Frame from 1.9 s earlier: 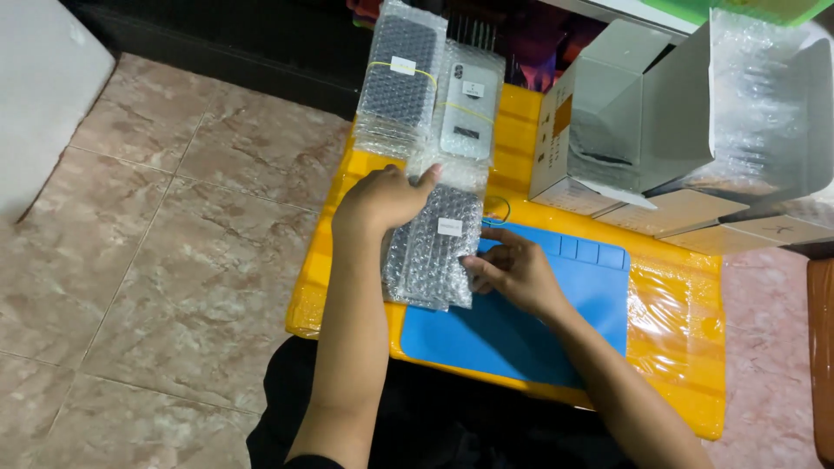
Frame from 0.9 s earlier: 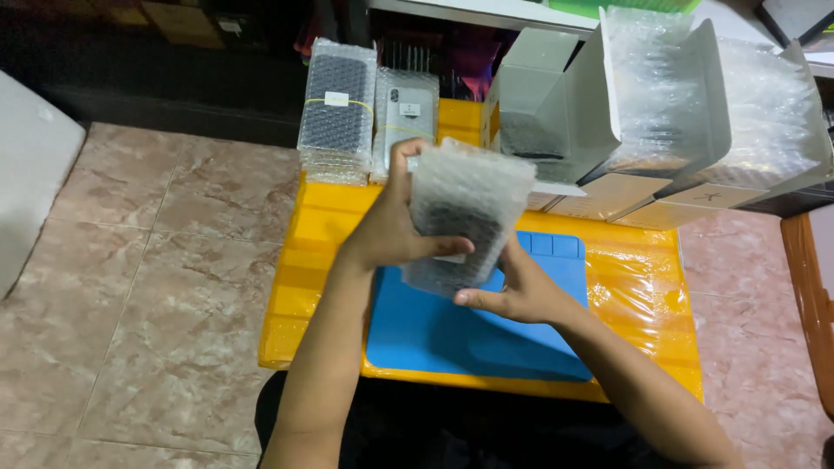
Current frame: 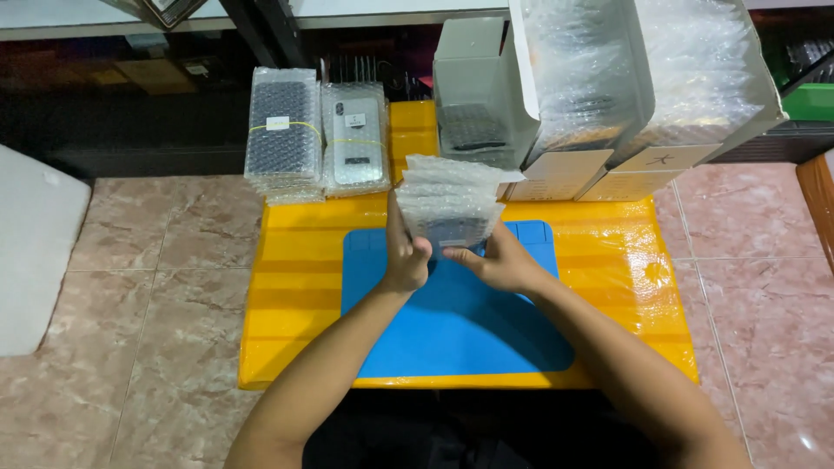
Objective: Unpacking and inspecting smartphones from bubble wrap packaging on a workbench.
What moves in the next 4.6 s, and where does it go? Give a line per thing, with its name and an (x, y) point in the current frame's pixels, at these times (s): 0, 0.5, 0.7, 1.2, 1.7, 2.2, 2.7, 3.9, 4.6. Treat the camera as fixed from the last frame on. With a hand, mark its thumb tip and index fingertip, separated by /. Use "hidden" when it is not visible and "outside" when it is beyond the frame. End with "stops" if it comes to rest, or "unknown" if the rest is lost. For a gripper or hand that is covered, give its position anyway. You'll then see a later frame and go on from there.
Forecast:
stack of bubble-wrapped phone housings with white label: (451, 208) (447, 222) (447, 225) (441, 221) (459, 215) (518, 200) (473, 263) (456, 322) (441, 270)
green rubber band: hidden hidden hidden hidden hidden (410, 221) hidden hidden (358, 210)
left hand: (424, 249)/(412, 171) (428, 242)/(436, 208) (426, 240)/(433, 221) (434, 240)/(430, 218) (370, 237)/(432, 222) (399, 214)/(392, 210) (403, 207)/(406, 213) (425, 245)/(419, 268) (376, 214)/(375, 220)
right hand: (450, 250)/(454, 192) (434, 269)/(449, 182) (438, 272)/(439, 207) (435, 263)/(438, 229) (449, 262)/(453, 211) (497, 254)/(486, 200) (482, 321)/(447, 275) (515, 369)/(457, 349) (463, 294)/(436, 257)

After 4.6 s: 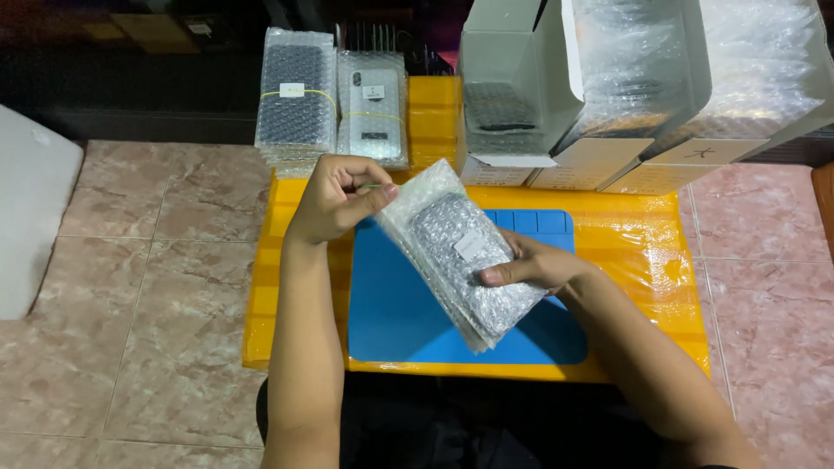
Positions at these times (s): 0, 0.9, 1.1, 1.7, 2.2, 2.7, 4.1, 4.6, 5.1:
stack of bubble-wrapped phone housings with white label: (459, 255) (467, 223) (532, 199) (476, 210) (448, 201) (445, 194) (492, 182) (526, 159) (501, 178)
green rubber band: (375, 188) (462, 203) (538, 201) (482, 213) (472, 206) (462, 226) (494, 196) (525, 172) (502, 207)
left hand: (398, 192)/(395, 199) (441, 245)/(423, 241) (443, 251)/(405, 261) (470, 237)/(476, 175) (446, 223)/(441, 162) (419, 206)/(429, 152) (443, 182)/(449, 187) (402, 227)/(394, 236) (461, 199)/(460, 197)
right hand: (482, 281)/(452, 241) (473, 263)/(485, 208) (502, 257)/(528, 180) (526, 247)/(519, 214) (519, 240)/(536, 232) (512, 245)/(531, 255) (504, 227)/(496, 200) (544, 189)/(527, 190) (509, 227)/(505, 200)

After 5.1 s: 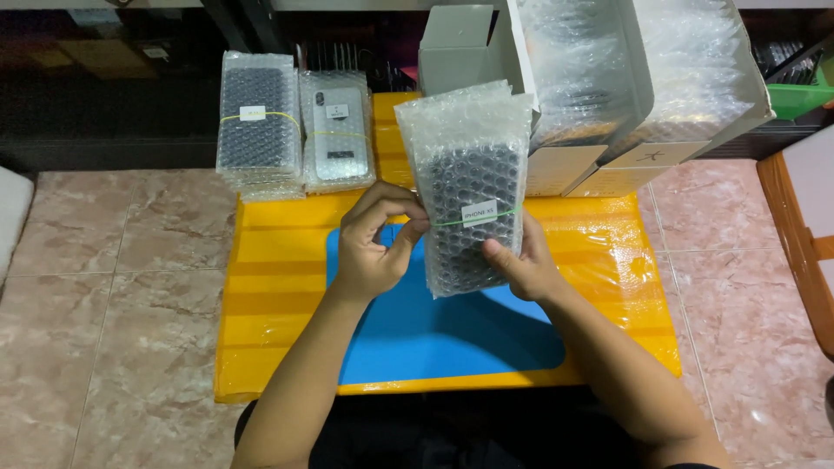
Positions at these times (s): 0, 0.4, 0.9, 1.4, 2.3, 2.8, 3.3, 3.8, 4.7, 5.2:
stack of bubble-wrapped phone housings with white label: (469, 190) (465, 195) (423, 211) (330, 106) (317, 117) (342, 111) stops
green rubber band: (472, 219) (463, 228) (432, 225) (344, 106) (328, 110) (336, 106) stops
unlabelled stack of bubble-wrapped black phone housings: (468, 124) (468, 124) (468, 124) (468, 124) (468, 124) (468, 124) (468, 124) (464, 123) (411, 42) (431, 224)
yellow rubber band: hidden hidden hidden hidden hidden hidden hidden hidden (431, 46) (439, 236)
left hand: (429, 215)/(427, 213) (395, 215)/(404, 243) (214, 190)/(255, 198) (178, 174)/(185, 171) (259, 161)/(225, 145) (276, 143)/(250, 135) (484, 143)/(476, 128) (438, 125)/(431, 129) (270, 10)/(308, 38) (387, 154)/(394, 171)
right hand: (480, 238)/(473, 212) (484, 240)/(471, 211) (442, 244)/(427, 219) (330, 119)/(357, 137) (313, 105)/(366, 127) (413, 264)/(422, 263) (432, 255)/(429, 248) (434, 256)/(429, 250) (438, 235)/(429, 215) (457, 247)/(432, 207)

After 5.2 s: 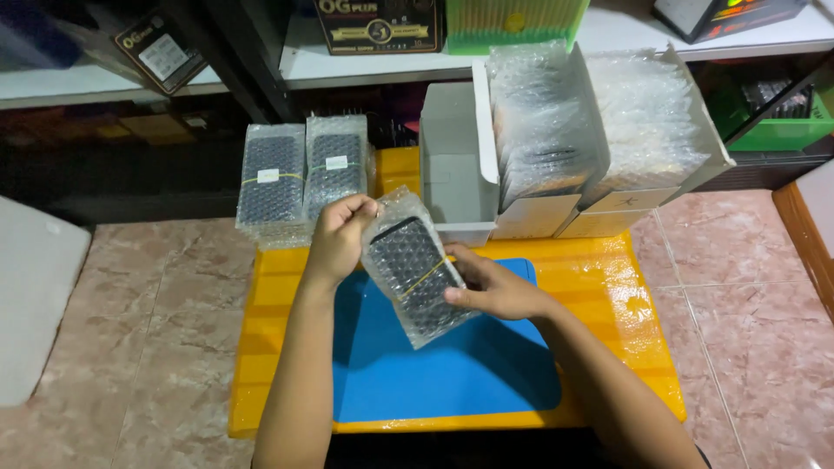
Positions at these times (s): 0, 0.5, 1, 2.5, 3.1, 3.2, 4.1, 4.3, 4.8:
unlabelled stack of bubble-wrapped black phone housings: (414, 267) (469, 239) (463, 219) (436, 250) (426, 280) (423, 283) (441, 275) (438, 263) (436, 266)
yellow rubber band: (424, 278) (474, 271) (467, 252) (419, 219) (399, 252) (395, 254) hidden hidden hidden
left hand: (375, 204)/(382, 219) (420, 293)/(405, 274) (448, 254)/(444, 253) (358, 205)/(366, 217) (353, 237)/(352, 250) (349, 237)/(334, 248) (386, 284)/(401, 260) (392, 296)/(404, 297) (402, 286)/(399, 295)
right hand: (438, 289)/(418, 251) (479, 284)/(475, 240) (479, 264)/(485, 228) (455, 275)/(440, 248) (448, 296)/(429, 290) (444, 300)/(424, 297) (477, 307)/(446, 273) (474, 297)/(449, 260) (471, 296)/(446, 264)

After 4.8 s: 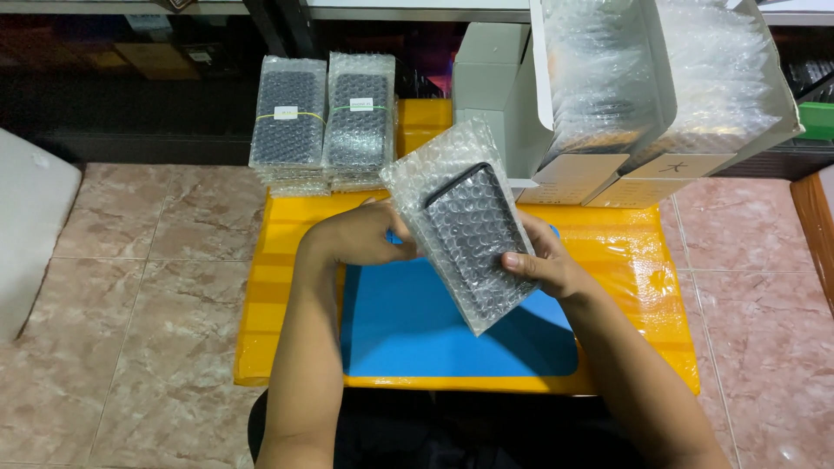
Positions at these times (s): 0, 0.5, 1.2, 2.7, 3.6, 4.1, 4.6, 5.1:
unlabelled stack of bubble-wrapped black phone housings: (464, 227) (466, 218) (449, 234) (457, 249) (476, 233) (458, 248) (451, 240) (451, 240)
black iPhone back housing: hidden hidden hidden hidden (497, 209) (543, 214) (479, 203) (483, 192)
left hand: (425, 245)/(419, 256) (427, 258)/(415, 245) (431, 266)/(458, 152) (460, 294)/(461, 205) (486, 259)/(472, 164) (475, 281)/(464, 202) (462, 215)/(468, 184) (461, 234)/(472, 187)
right hand: (500, 259)/(475, 224) (499, 254)/(475, 217) (485, 254)/(448, 248) (494, 227)/(498, 224) (522, 204)/(526, 203) (599, 166)/(593, 169) (505, 233)/(494, 195) (508, 238)/(497, 204)

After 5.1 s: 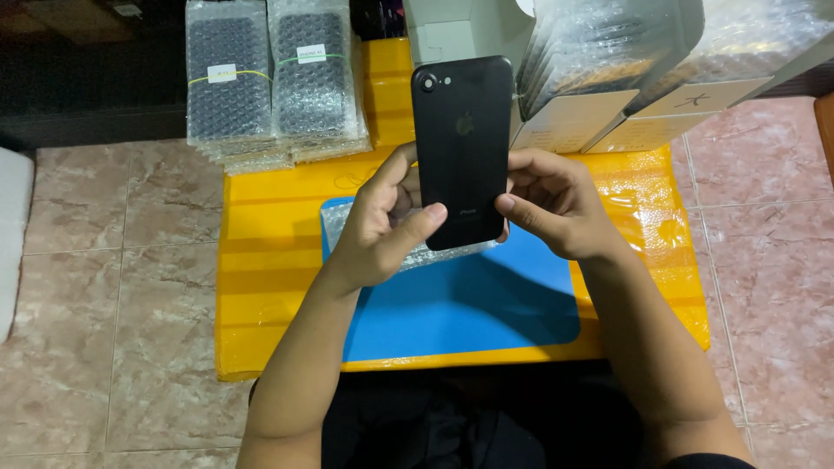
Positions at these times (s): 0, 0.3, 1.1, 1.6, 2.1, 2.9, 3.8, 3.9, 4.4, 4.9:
black iPhone back housing: (463, 154) (462, 154) (463, 160) (459, 160) (462, 161) (424, 192) (437, 224) (437, 221) (426, 209) (435, 198)
left hand: (438, 211)/(447, 151) (468, 198)/(461, 150) (459, 210)/(474, 162) (451, 208)/(461, 183) (464, 205)/(468, 200) (480, 233)/(378, 127) (428, 198)/(444, 154) (425, 192)/(445, 141) (372, 169)/(436, 110) (382, 170)/(423, 124)
right hand: (497, 205)/(481, 165) (498, 207)/(482, 167) (500, 208)/(485, 176) (497, 211)/(481, 173) (496, 208)/(477, 174) (465, 234)/(467, 224) (452, 312)/(454, 203) (454, 311)/(445, 188) (451, 251)/(466, 153) (458, 237)/(460, 164)

